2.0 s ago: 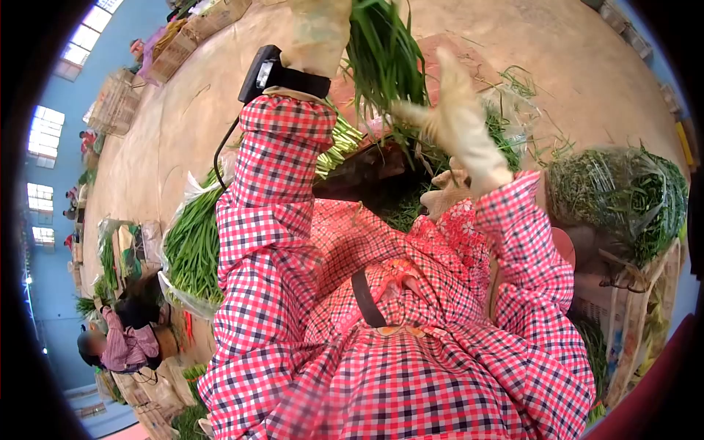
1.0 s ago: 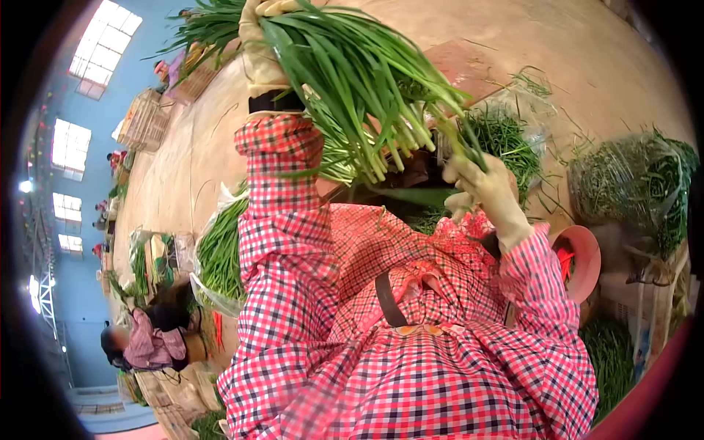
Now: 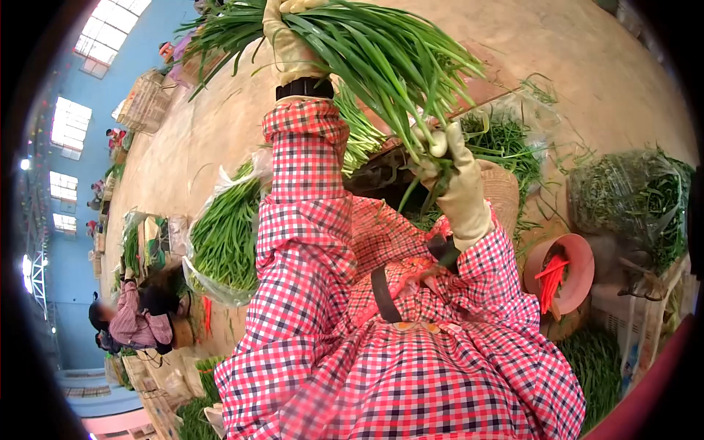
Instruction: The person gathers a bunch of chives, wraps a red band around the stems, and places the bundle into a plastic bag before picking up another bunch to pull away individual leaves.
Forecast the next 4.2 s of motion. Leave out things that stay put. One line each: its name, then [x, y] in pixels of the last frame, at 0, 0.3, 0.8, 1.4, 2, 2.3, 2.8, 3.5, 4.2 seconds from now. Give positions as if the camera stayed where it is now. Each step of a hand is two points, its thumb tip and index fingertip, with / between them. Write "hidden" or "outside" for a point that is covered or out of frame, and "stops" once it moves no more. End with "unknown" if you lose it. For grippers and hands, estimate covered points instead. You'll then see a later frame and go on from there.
bunch of green chives: [352, 46] [360, 41] [364, 42] [353, 53] [345, 56] [353, 53] [363, 59] [366, 71] [362, 90]
left hand: outside/[284, 7] outside/[293, 3] outside [277, 1]/[283, 16] [272, 13]/[279, 18] [267, 13]/[278, 18] [278, 17]/[292, 22] [285, 26]/[303, 28] [313, 31]/[327, 31]
right hand: [456, 120]/[442, 155] [500, 164]/[499, 195] [418, 149]/[396, 158] [516, 104]/[512, 78] [512, 175]/[500, 156] [471, 133]/[474, 123] [444, 87]/[465, 81] [470, 94]/[470, 89] [492, 94]/[491, 89]

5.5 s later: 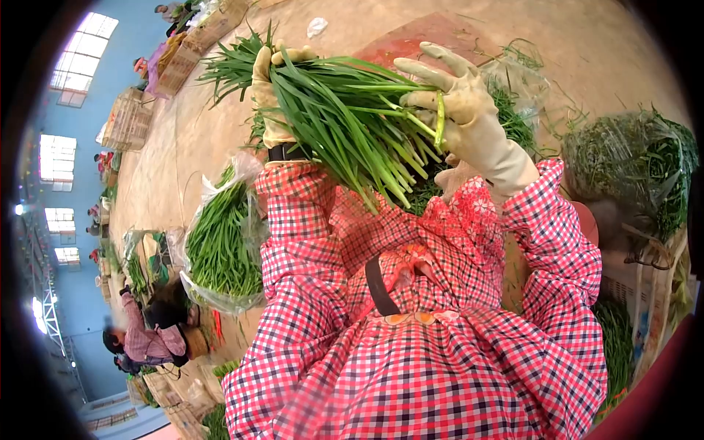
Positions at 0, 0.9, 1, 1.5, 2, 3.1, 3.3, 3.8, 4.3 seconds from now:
bunch of green chives: [328, 106] [328, 102] [326, 106] [308, 116] [294, 152] [292, 175] [287, 174] [300, 174] [299, 176]
left hand: [266, 53]/[277, 59] [254, 62]/[280, 57] [254, 66]/[276, 66] [221, 85]/[231, 80] [187, 124]/[195, 125] [181, 153]/[188, 164] [176, 159]/[181, 170] [182, 155]/[185, 164] [187, 166]/[188, 172]
right hand: [415, 112]/[406, 103] [395, 129]/[402, 105] [398, 127]/[400, 110] [465, 139]/[470, 113] [469, 139]/[465, 131] [431, 117]/[417, 133] [490, 113]/[478, 131] [401, 141]/[407, 92] [448, 121]/[425, 112]

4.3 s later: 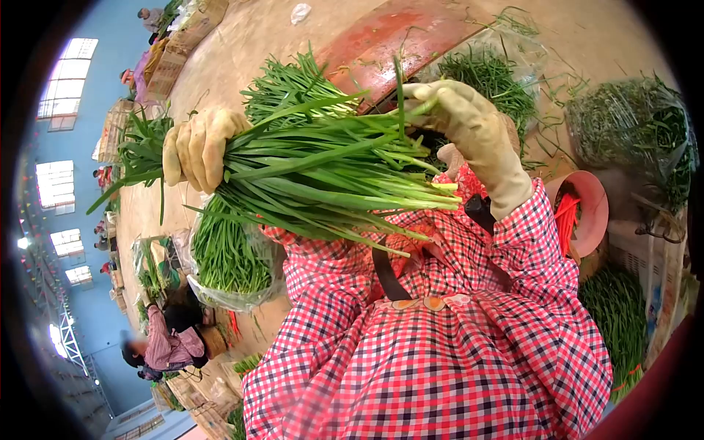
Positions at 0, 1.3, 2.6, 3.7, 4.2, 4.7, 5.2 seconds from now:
bunch of green chives: [288, 167] [280, 161] [327, 101] [307, 101] [313, 105] [331, 117] [333, 124]
left hand: [170, 174]/[170, 181] [150, 173]/[155, 182] [246, 74]/[264, 65] [233, 88]/[241, 79] [247, 68]/[258, 66] [262, 73]/[274, 75] [268, 79]/[281, 80]
right hand: [445, 91]/[419, 84] [406, 118]/[394, 108] [453, 101]/[447, 95] [517, 86]/[515, 62] [401, 98]/[397, 92] [503, 26]/[502, 13] [417, 134]/[396, 101]

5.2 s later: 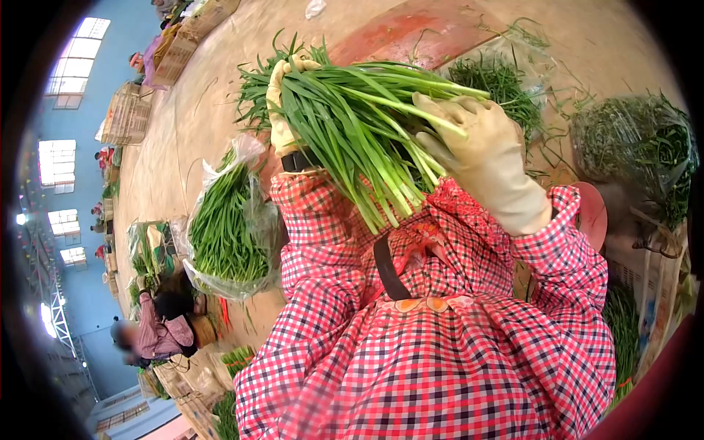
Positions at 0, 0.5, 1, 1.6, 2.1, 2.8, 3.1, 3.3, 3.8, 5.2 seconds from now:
bunch of green chives: [347, 115] [360, 130] [369, 111] [363, 113] [358, 106] [363, 105] [352, 91] [348, 81] [354, 76] [349, 91]
left hand: [285, 65]/[299, 67] [314, 72]/[327, 72] [303, 73]/[318, 71] [299, 82]/[308, 76] [290, 83]/[298, 77] [295, 75]/[303, 67] [280, 74]/[295, 59] [311, 75]/[305, 64] [293, 67]/[302, 51] [285, 73]/[296, 63]
right hand: [432, 131]/[415, 97] [448, 75]/[426, 72] [460, 108]/[461, 92] [480, 115]/[485, 80] [508, 101]/[499, 99] [452, 100]/[445, 88] [493, 98]/[485, 89] [452, 134]/[440, 120] [511, 134]/[504, 114] [441, 130]/[429, 111]

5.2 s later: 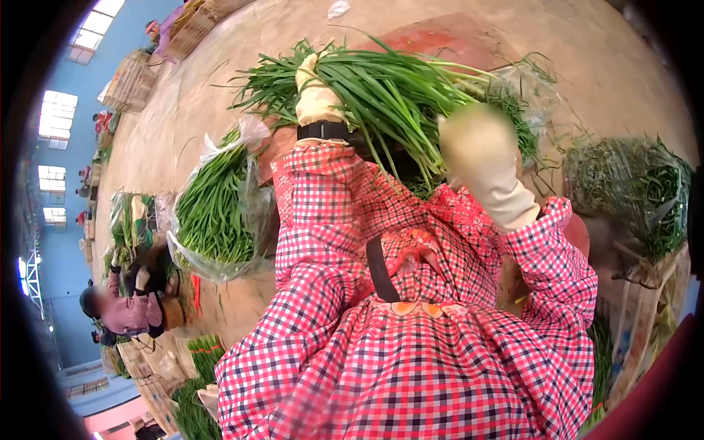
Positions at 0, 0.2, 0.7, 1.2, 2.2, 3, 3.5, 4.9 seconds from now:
bunch of green chives: [368, 90] [372, 92] [379, 91] [358, 108] [341, 152] [332, 174] [330, 180] [319, 177]
left hand: [311, 61]/[323, 53] [308, 59]/[320, 52] [305, 45]/[315, 46] [266, 57]/[268, 65] [245, 114]/[243, 127] [237, 154]/[236, 167] [225, 172]/[233, 193] [233, 170]/[231, 174]
right hand: [454, 140]/[446, 120] [478, 168]/[476, 141] [436, 149]/[449, 123] [486, 144]/[483, 133] [463, 96]/[450, 88] [439, 151]/[436, 138] [453, 150]/[452, 144] [359, 287]/[323, 265]

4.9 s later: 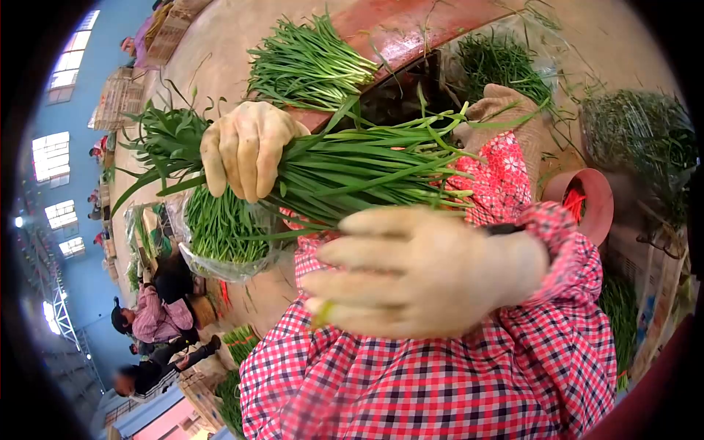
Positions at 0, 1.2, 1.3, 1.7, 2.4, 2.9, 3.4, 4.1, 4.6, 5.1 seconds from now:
bunch of green chives: [313, 168] [322, 172] [319, 172] [313, 157] [319, 134] [319, 137] [313, 132] [309, 124] [304, 120] [300, 114]
left hand: [217, 181]/[214, 186] [214, 160]/[214, 173] [215, 155]/[217, 168] [210, 138]/[212, 146] [208, 123]/[213, 130] [197, 133]/[204, 137] [201, 132]/[204, 135] [192, 126]/[196, 128] [192, 119]/[197, 114] [191, 116]/[194, 109]
right hand: [371, 291]/[327, 277] [412, 117]/[397, 143] [414, 140]/[400, 157] [442, 174]/[418, 114] [495, 178]/[498, 169] [558, 94]/[566, 85] [453, 156]/[455, 141] [524, 122]/[519, 112] [419, 174]/[428, 165] [571, 135]/[574, 133]

